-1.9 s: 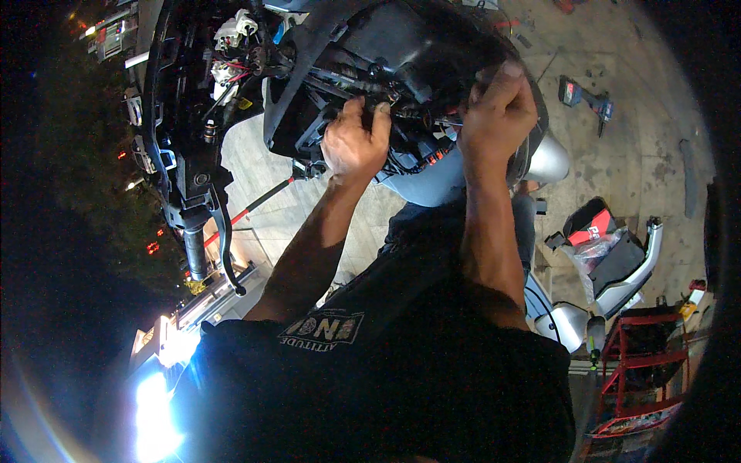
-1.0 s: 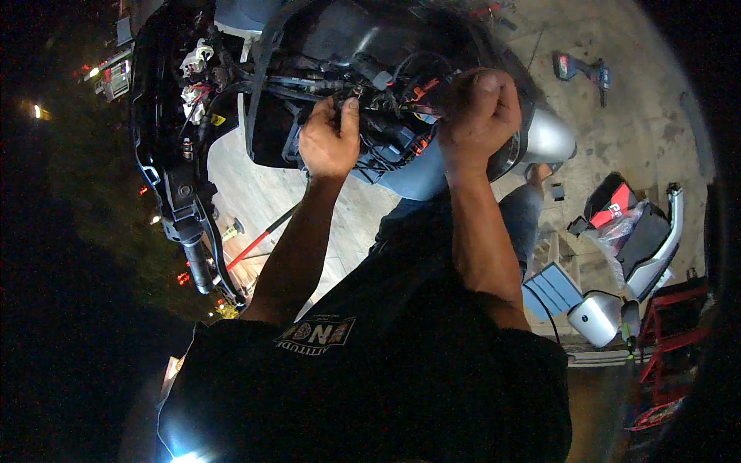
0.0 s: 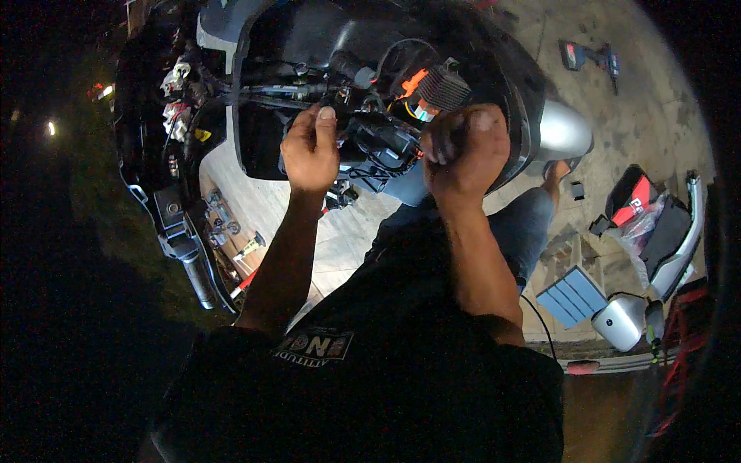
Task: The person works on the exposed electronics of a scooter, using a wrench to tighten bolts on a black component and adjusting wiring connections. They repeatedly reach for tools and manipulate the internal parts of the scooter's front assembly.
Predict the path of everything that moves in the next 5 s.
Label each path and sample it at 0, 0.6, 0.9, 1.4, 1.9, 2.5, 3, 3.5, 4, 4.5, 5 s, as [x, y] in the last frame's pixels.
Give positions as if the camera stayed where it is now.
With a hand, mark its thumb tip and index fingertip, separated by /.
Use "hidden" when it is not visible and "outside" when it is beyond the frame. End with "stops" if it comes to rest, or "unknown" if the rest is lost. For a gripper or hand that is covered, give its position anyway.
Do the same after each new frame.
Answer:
small steel combination wrench: [405, 125] [422, 122] [429, 111] [466, 102] [476, 105] [469, 110] [473, 103] [463, 115] [484, 123] [429, 174] [452, 234]
left hand: [328, 109]/[328, 108] [415, 170]/[423, 158] [448, 106]/[470, 105] [469, 104]/[484, 104] [457, 99]/[480, 96] [457, 105]/[477, 99] [440, 138]/[448, 125] [413, 153]/[366, 117] [399, 154]/[376, 122] [375, 156]/[401, 149] [431, 198]/[449, 204]
right hand: [481, 112]/[461, 120] [518, 68]/[504, 107] [511, 44]/[504, 85] [485, 108]/[502, 104] [489, 119]/[494, 121] [481, 121]/[486, 118] [486, 118]/[498, 115] [471, 130]/[485, 128] [517, 146]/[520, 141] [473, 192]/[470, 178] [696, 171]/[694, 166]

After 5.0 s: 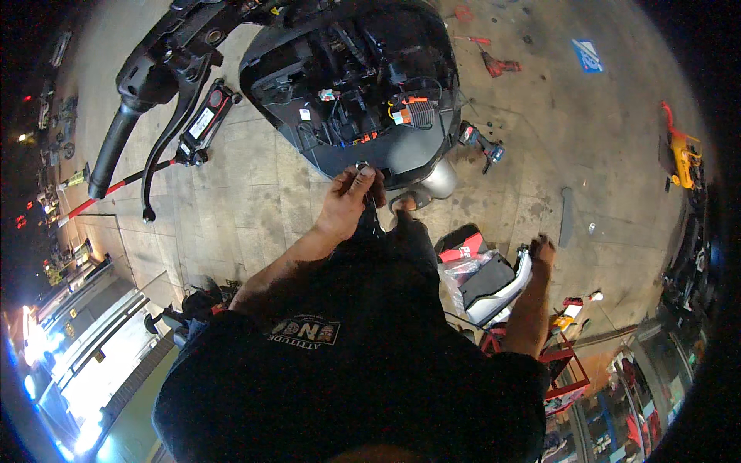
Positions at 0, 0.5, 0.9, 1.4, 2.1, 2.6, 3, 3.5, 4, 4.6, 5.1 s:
small steel combination wrench: [372, 204] [353, 193] hidden hidden hidden hidden hidden [497, 170] [374, 172] [374, 157] [374, 150]
long T-handle socket wrench: hidden hidden [458, 107] [458, 107] [458, 107] [452, 109] [475, 102] [570, 143] [385, 175] [346, 173] [285, 157]
left hand: [369, 172]/[377, 182] [366, 166]/[376, 178] [383, 181]/[387, 195] [453, 207]/[449, 205] [439, 253]/[433, 262] [436, 250]/[435, 260] [455, 231]/[448, 231] [508, 137]/[512, 129] [381, 117]/[388, 129] [385, 99]/[387, 112] [379, 95]/[391, 104]
right hand: [537, 236]/[536, 234] [493, 283]/[489, 280] [466, 282]/[462, 283] [496, 211]/[494, 213] [472, 125]/[471, 126] [464, 122]/[467, 117] [473, 125]/[470, 124] [592, 219]/[572, 221] [491, 246]/[484, 230] [436, 244]/[449, 228] [406, 221]/[413, 202]

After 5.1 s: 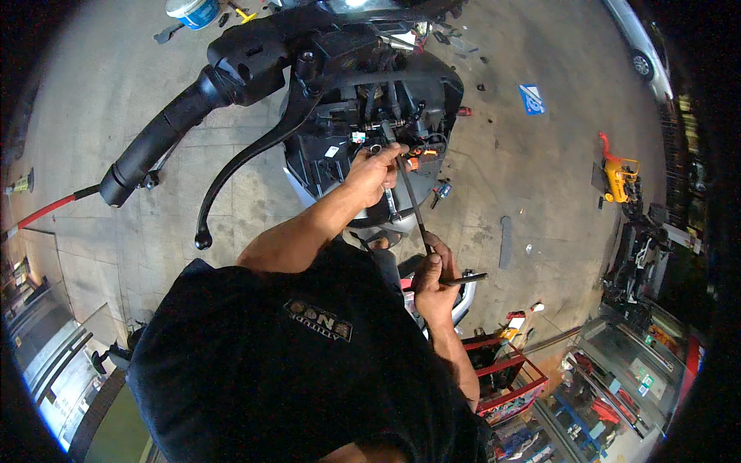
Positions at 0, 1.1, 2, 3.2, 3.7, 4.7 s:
small steel combination wrench: [387, 191] [454, 280] [445, 289] [376, 237] hidden hidden
long T-handle socket wrench: [412, 199] [408, 195] [408, 197] [501, 324] [458, 201] hidden
left hand: [398, 143]/[405, 152] [453, 277]/[462, 263] [453, 300]/[459, 288] [397, 236]/[391, 237] [359, 289]/[349, 291] [384, 278]/[372, 279]
right hand: [432, 252]/[429, 236] [391, 281]/[414, 255] [403, 278]/[412, 258] [485, 313]/[469, 307] [453, 203]/[447, 210] [450, 258]/[447, 259]

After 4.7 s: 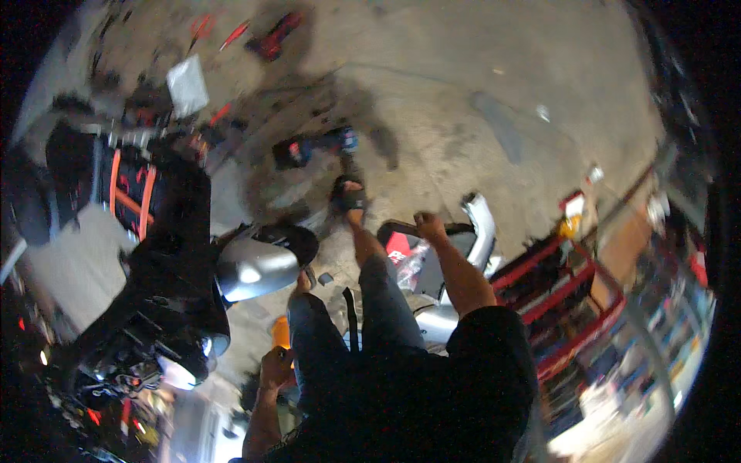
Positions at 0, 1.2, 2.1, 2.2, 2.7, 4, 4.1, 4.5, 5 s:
small steel combination wrench: hidden hidden hidden [294, 392] [191, 406] [161, 381] [164, 382] [164, 384] [163, 376]
L-shaped chrome socket wrench: hidden hidden [507, 305] [360, 369] [181, 395] [129, 356] stops
left hand: [294, 354]/[288, 356] [374, 204]/[364, 206] [368, 322]/[358, 313] [312, 401]/[312, 381] [164, 401]/[174, 395] [119, 366]/[131, 365] [121, 366]/[133, 365] [123, 364]/[138, 366] [122, 360]/[132, 354]
right hand: [416, 216]/[417, 216] [555, 352]/[553, 354] [521, 324]/[514, 323] [389, 386]/[371, 372] [199, 398]/[197, 389] [126, 341]/[124, 332] [128, 344]/[126, 336] [135, 353]/[132, 342] [108, 335]/[111, 337]

